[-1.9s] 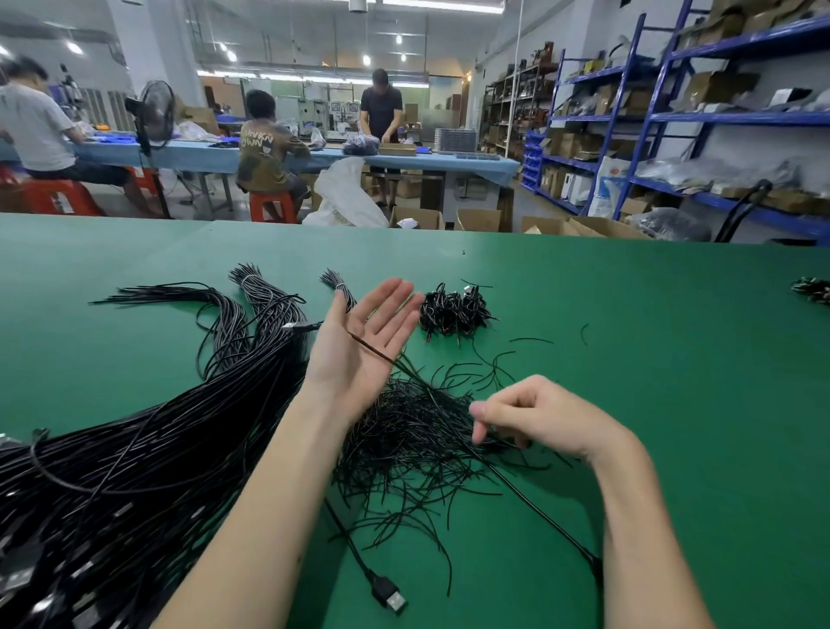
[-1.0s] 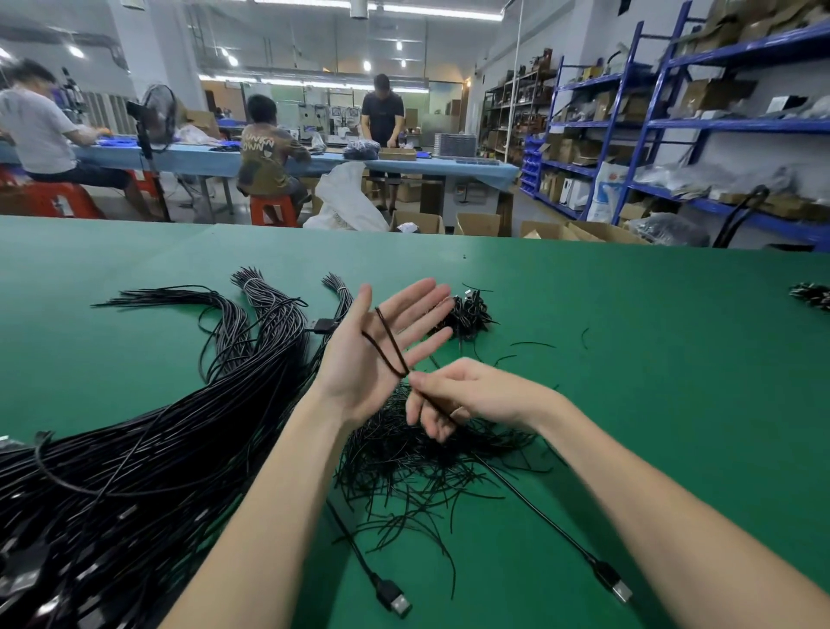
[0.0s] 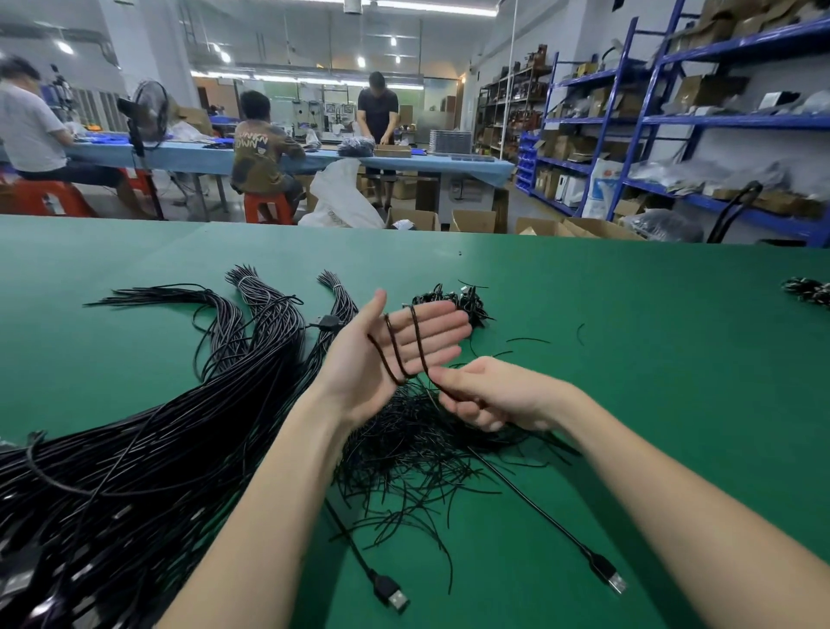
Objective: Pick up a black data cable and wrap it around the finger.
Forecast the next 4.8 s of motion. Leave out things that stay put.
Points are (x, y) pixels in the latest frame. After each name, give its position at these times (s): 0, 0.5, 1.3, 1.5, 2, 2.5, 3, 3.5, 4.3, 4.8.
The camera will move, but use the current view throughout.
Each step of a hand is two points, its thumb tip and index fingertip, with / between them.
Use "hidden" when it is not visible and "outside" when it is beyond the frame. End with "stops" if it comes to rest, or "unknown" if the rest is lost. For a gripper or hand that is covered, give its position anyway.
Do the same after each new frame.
black USB data cable: (405, 350) (423, 372) (431, 363) (428, 369) (446, 387) (438, 382) (432, 396) (439, 375) stops
left hand: (389, 291)/(456, 314) (429, 318)/(464, 355) (453, 342)/(462, 339) (450, 348)/(460, 345) (471, 374)/(475, 392) (451, 347)/(451, 365) (466, 364)/(480, 368) (460, 354)/(474, 365) (447, 355)/(469, 357) (449, 349)/(461, 355)
right hand: (420, 378)/(449, 411) (446, 325)/(433, 335) (441, 360)/(443, 355) (442, 371)/(441, 366) (404, 329)/(429, 351) (454, 350)/(456, 353) (414, 329)/(413, 335) (421, 319)/(438, 351) (418, 326)/(441, 351) (415, 324)/(423, 345)

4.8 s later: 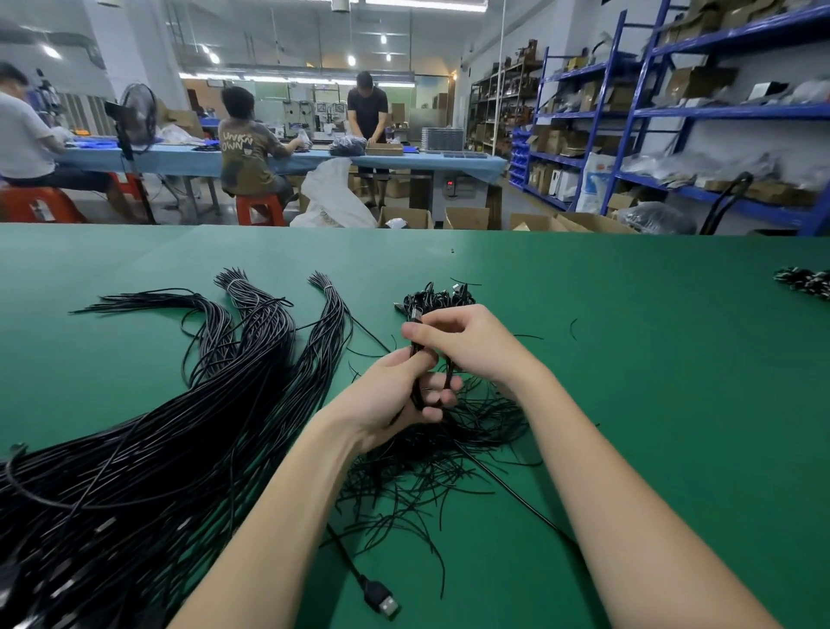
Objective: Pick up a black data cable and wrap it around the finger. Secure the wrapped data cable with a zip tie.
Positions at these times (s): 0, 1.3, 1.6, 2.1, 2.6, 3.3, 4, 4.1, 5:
black USB data cable: (425, 376) (434, 357) (420, 352) (415, 352) (448, 361) (470, 369) (472, 375) (472, 374) (495, 432)
thin black tie: hidden hidden hidden (482, 372) (457, 380) (461, 362) (467, 379) (467, 380) (477, 425)
left hand: (438, 348)/(450, 354) (440, 364)/(442, 362) (426, 360)/(425, 357) (420, 357)/(420, 355) (452, 369)/(449, 363) (463, 377)/(463, 365) (466, 375)/(475, 373) (464, 379)/(474, 374) (480, 443)/(478, 436)
right hand: (403, 324)/(411, 345) (447, 307)/(450, 343) (452, 431)/(460, 429) (487, 377)/(486, 378) (463, 376)/(460, 378) (463, 380)/(462, 387) (464, 385)/(465, 385) (464, 385)/(462, 385) (493, 438)/(488, 440)

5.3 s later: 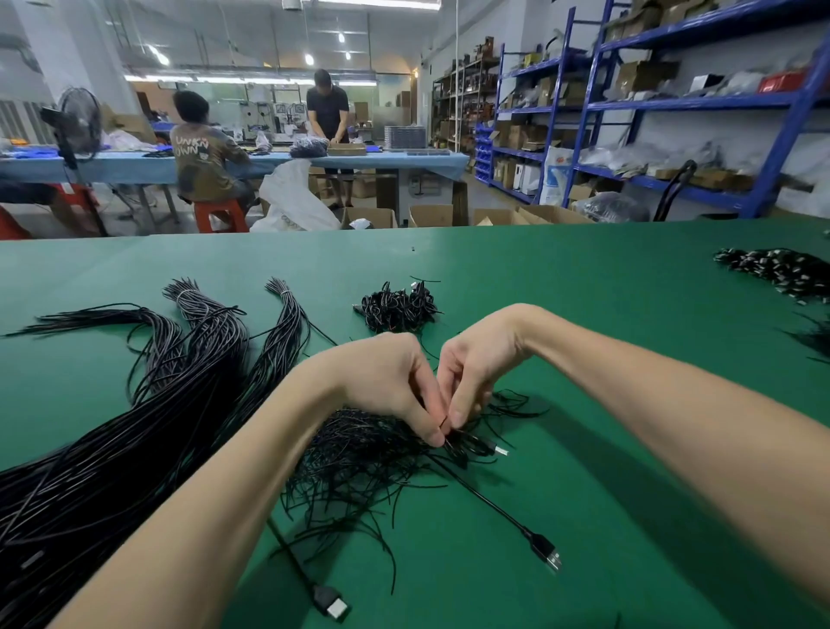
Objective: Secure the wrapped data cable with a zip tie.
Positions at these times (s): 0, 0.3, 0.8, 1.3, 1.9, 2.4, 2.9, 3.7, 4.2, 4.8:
black USB data cable: (456, 438) (427, 399) (408, 391) (412, 373) (405, 369) (403, 362) (403, 368) (403, 357) stops
thin black tie: (442, 424) (419, 387) (407, 387) (409, 380) (407, 368) (406, 361) (405, 369) (409, 364) stops
left hand: (450, 443)/(454, 428) (412, 400)/(416, 396) (413, 400)/(402, 390) (417, 393)/(408, 383) (409, 376)/(400, 363) (404, 370)/(405, 359) (406, 379)/(412, 375) (409, 373)/(409, 368) (416, 375)/(414, 360) (410, 363)/(419, 355)
right hand: (453, 422)/(451, 425) (425, 371)/(418, 376) (416, 388)/(408, 392) (415, 386)/(412, 384) (410, 377)/(406, 371) (412, 364)/(407, 361) (415, 366)/(410, 364) (411, 360)/(407, 367) (417, 363)/(415, 370) (420, 369)/(416, 355)

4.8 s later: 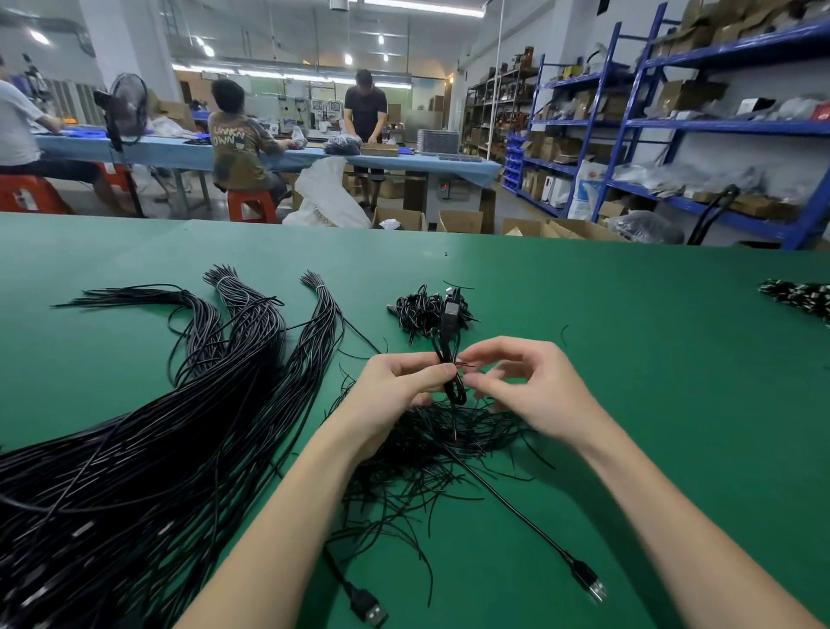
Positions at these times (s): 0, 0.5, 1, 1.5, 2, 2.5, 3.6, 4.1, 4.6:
black USB data cable: (451, 366) (457, 373) (459, 378) (451, 378) (459, 389) (454, 375) (435, 363) (429, 360) (429, 353)
thin black tie: (460, 370) (460, 379) (460, 387) (459, 382) (465, 395) (461, 379) (441, 363) (434, 360) (433, 349)
left hand: (456, 370)/(464, 363) (460, 382)/(476, 377) (459, 396)/(476, 389) (455, 393)/(466, 381) (473, 407)/(472, 386) (463, 386)/(465, 370) (439, 365)/(448, 361) (432, 371)/(430, 351) (425, 353)/(427, 350)
right hand: (465, 377)/(463, 363) (465, 377)/(462, 375) (467, 390)/(464, 384) (465, 387)/(461, 380) (466, 406)/(467, 407) (462, 383)/(463, 376) (441, 368)/(445, 363) (441, 362)/(436, 358) (441, 355)/(437, 348)

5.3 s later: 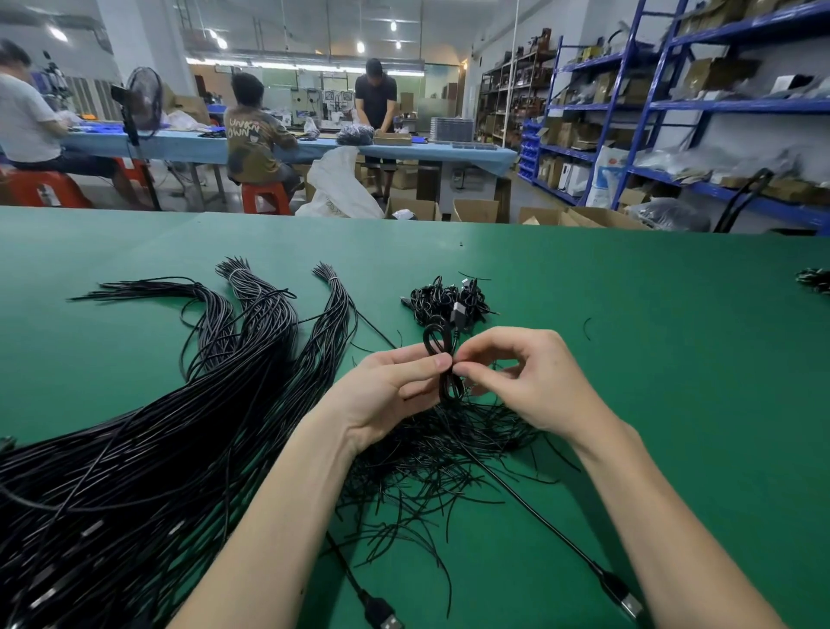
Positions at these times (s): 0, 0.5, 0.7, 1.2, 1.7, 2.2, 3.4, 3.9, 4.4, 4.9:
black USB data cable: (447, 363) (442, 364) (445, 366) (448, 359) (439, 361) (450, 365) (442, 351) (436, 350) (431, 352) (451, 350)
thin black tie: (453, 363) (450, 366) (453, 369) (455, 365) (448, 360) (456, 374) (451, 352) (442, 350) (438, 355) (459, 350)
left hand: (454, 362)/(465, 353) (452, 371)/(452, 359) (453, 375)/(449, 369) (451, 367)/(450, 344) (446, 360)/(454, 355) (457, 373)/(454, 353) (446, 357)/(442, 345) (439, 352)/(445, 347) (434, 353)/(433, 347) (455, 354)/(453, 333)
right hand: (457, 368)/(456, 362) (451, 367)/(455, 374) (452, 371)/(457, 379) (455, 374)/(444, 378) (451, 362)/(449, 367) (450, 378)/(444, 376) (445, 361)/(446, 361) (447, 352)/(443, 354) (437, 353)/(437, 372) (460, 355)/(454, 358)

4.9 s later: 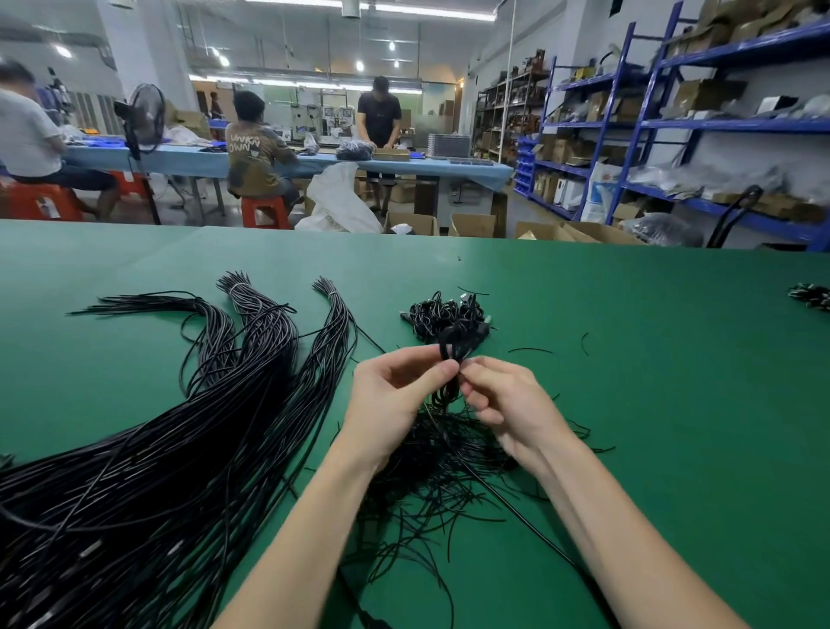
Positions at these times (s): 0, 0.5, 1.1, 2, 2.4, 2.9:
black USB data cable: (451, 367) (456, 370) (449, 370) (443, 348) (470, 301) (464, 309)
thin black tie: (459, 367) (458, 373) (449, 374) (442, 351) (469, 304) hidden
left hand: (455, 371)/(453, 350) (456, 371)/(462, 363) (446, 378)/(445, 366) (440, 360)/(435, 353) (463, 303)/(457, 302) (471, 322)/(457, 313)
right hand: (460, 371)/(454, 375) (464, 345)/(462, 349) (468, 348)/(467, 346) (485, 390)/(481, 407) (479, 395)/(483, 421) (476, 395)/(486, 423)

